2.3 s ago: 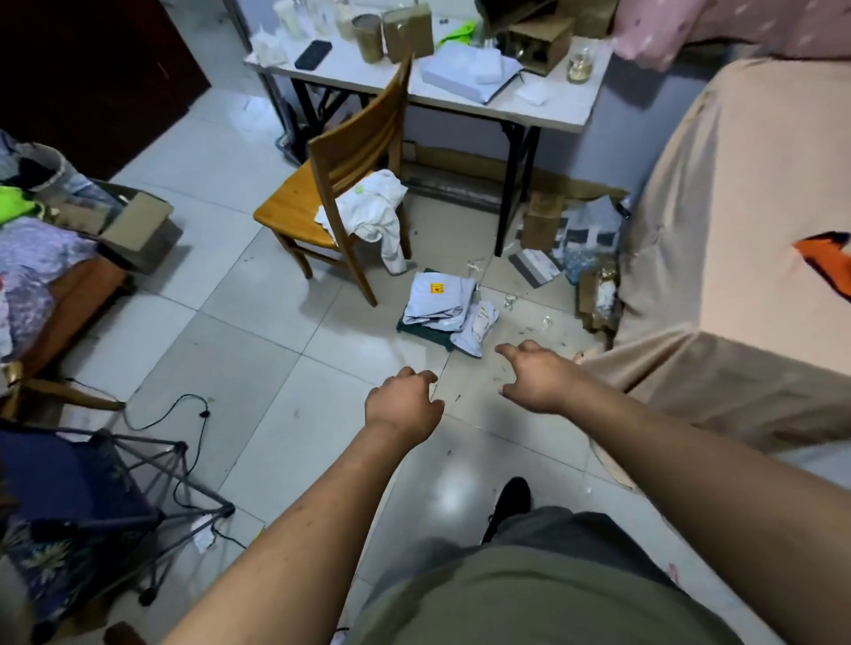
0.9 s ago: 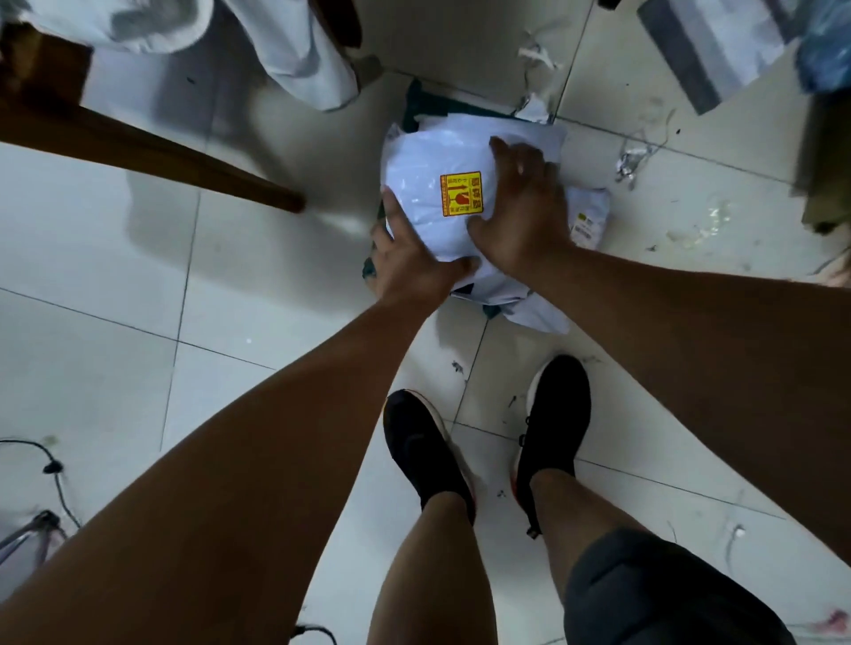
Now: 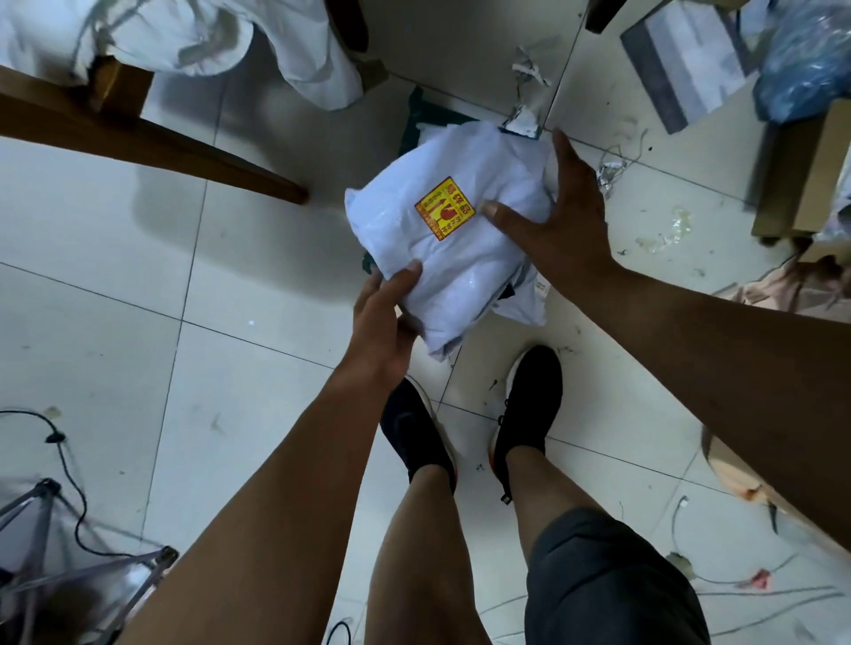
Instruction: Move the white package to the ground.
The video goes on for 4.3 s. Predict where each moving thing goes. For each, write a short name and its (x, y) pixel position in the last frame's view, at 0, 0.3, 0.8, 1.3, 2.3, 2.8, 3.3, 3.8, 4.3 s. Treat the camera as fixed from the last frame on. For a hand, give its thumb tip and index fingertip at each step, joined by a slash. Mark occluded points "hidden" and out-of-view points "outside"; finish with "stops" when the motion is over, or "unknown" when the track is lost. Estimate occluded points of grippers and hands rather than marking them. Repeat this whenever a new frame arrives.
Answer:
white package with yellow fragile sticker: (449, 233) (447, 245) (481, 245) (635, 107) hidden hidden hidden outside outside
left hand: (428, 275)/(420, 262) (443, 297)/(398, 294) (434, 221)/(419, 210) (561, 333)/outside unknown
right hand: (486, 204)/(560, 143) (464, 229)/(499, 194) (489, 232)/(566, 129) (585, 279)/(742, 16) unknown

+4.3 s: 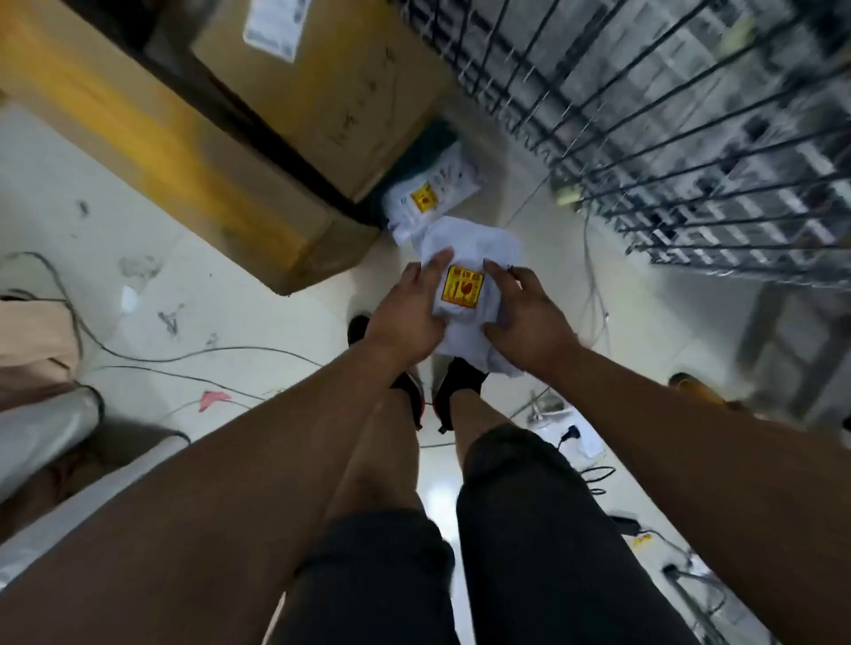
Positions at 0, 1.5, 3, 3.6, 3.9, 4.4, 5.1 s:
white package with yellow fragile sticker: (468, 286) (358, 400) hidden hidden hidden hidden hidden
left hand: (439, 321)/(445, 254) (244, 382)/(224, 267) outside outside outside outside outside
right hand: (488, 327)/(492, 274) (177, 325)/(208, 233) outside outside outside outside outside

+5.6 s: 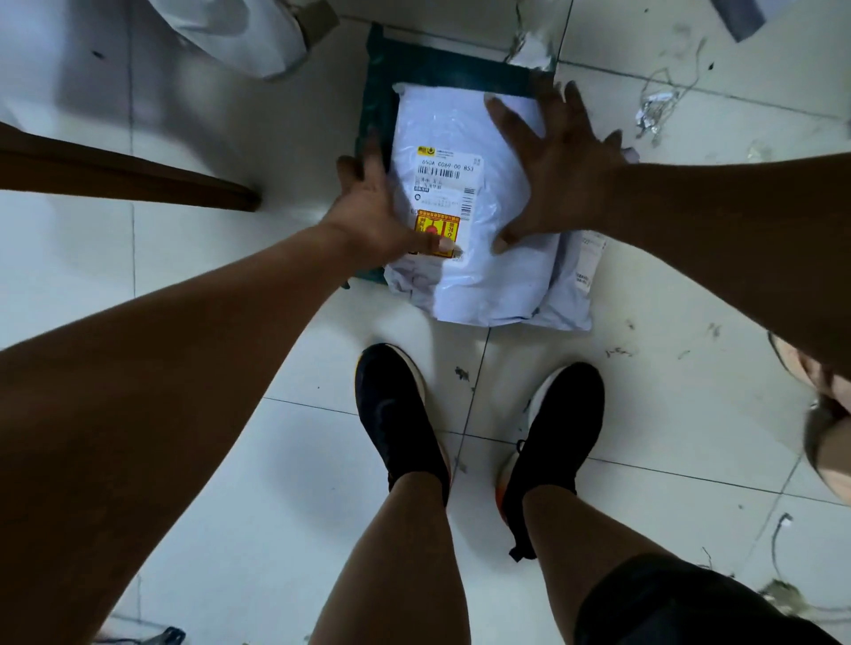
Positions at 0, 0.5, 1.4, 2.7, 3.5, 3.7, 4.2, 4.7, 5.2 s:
white package with fragile sticker and shipping label: (472, 206) (470, 196) (483, 172) hidden hidden hidden hidden outside outside
left hand: (448, 256)/(376, 130) (404, 239)/(435, 129) (476, 191)/(431, 114) unknown
right hand: (492, 255)/(492, 107) (480, 254)/(500, 118) (507, 221)/(606, 91) unknown

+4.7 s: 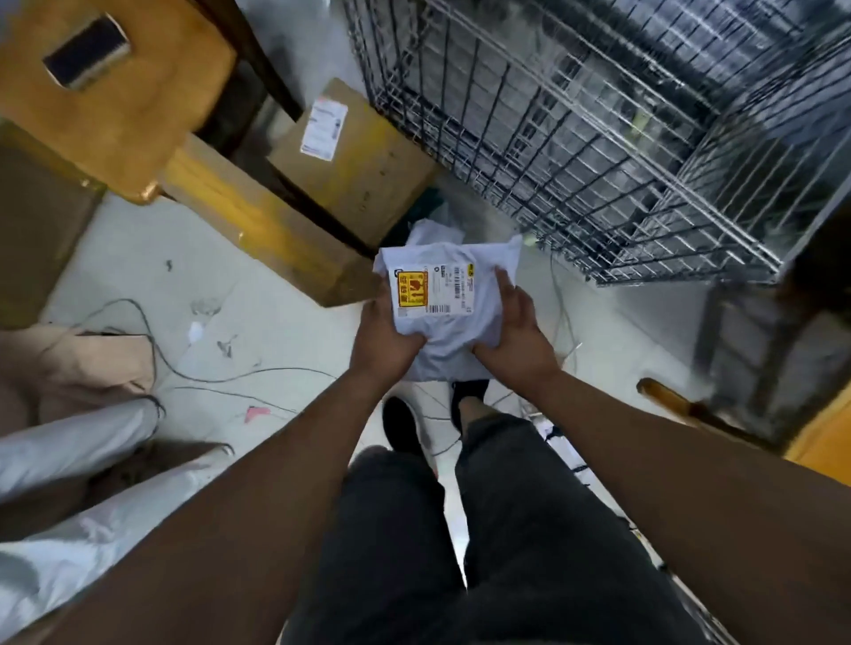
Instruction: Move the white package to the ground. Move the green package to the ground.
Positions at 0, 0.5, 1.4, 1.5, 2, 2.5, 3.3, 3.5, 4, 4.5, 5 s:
white package with fragile sticker and shipping label: (448, 303) (439, 266) (431, 264) (428, 270) (441, 257) stops
left hand: (430, 326)/(418, 288) (429, 276)/(407, 259) (411, 285)/(401, 270) (405, 295)/(396, 284) (343, 363)/(327, 351) (278, 585)/(247, 570) outside outside outside outside outside
right hand: (467, 334)/(497, 266) (453, 268)/(461, 230) (424, 267)/(423, 235) (414, 278)/(411, 245) (372, 328)/(363, 300) (297, 534)/(252, 496) outside outside outside outside outside

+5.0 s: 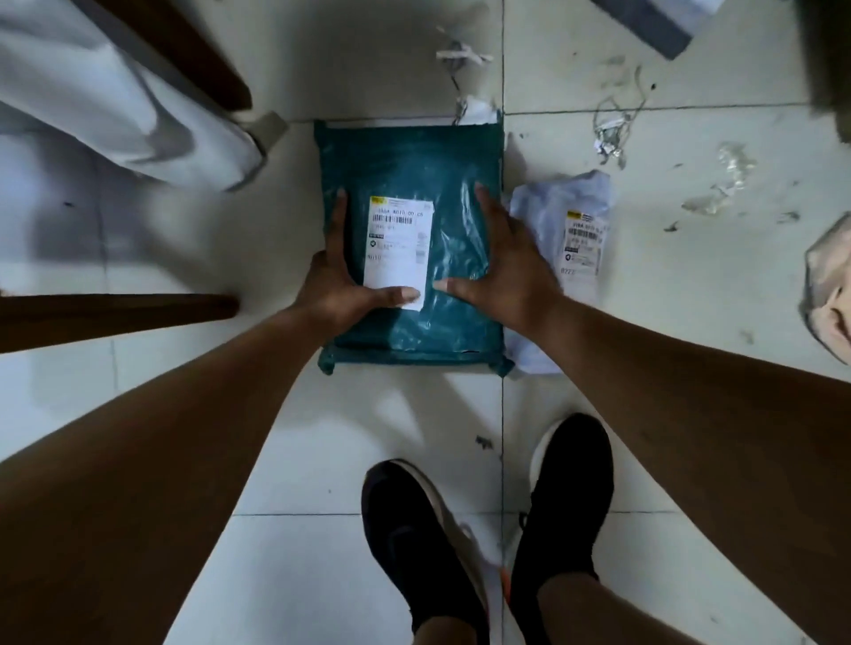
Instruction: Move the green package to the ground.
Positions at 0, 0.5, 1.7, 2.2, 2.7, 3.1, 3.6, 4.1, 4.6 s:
green package: (412, 243) (387, 206) hidden hidden hidden hidden outside outside outside
left hand: (415, 297)/(338, 195) (417, 301)/(291, 143) unknown
right hand: (430, 284)/(481, 183) (408, 291)/(468, 107) unknown

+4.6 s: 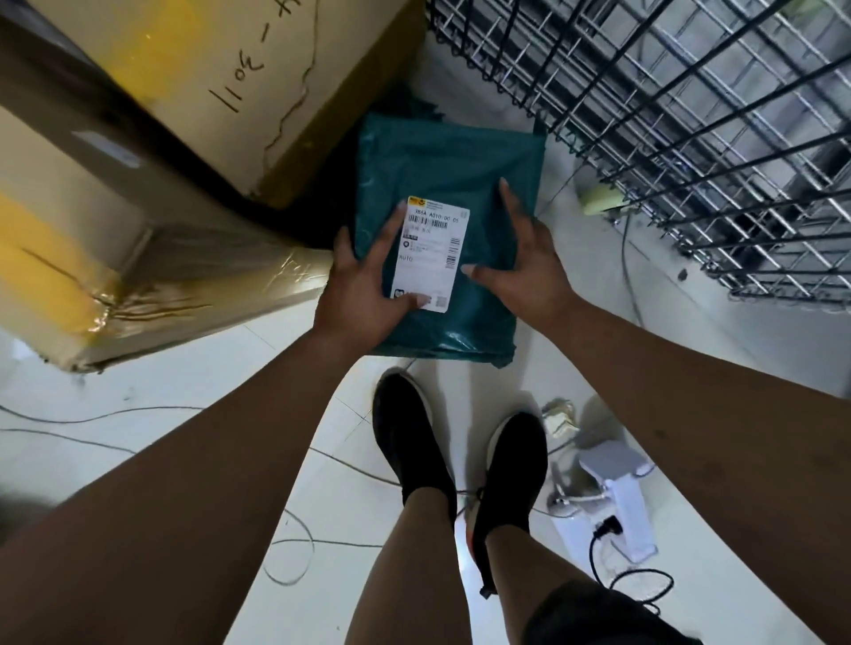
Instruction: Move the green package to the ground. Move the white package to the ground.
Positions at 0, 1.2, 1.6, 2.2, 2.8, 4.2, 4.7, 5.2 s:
green package: (445, 239) (346, 446) (284, 398) (261, 389) (252, 407) stops
left hand: (423, 301)/(400, 204) (305, 523)/(230, 481) (245, 463)/(194, 434) (225, 477)/(169, 448) unknown
right hand: (464, 267)/(510, 184) (338, 479)/(327, 401) (268, 421)/(258, 363) (256, 438)/(226, 375) unknown

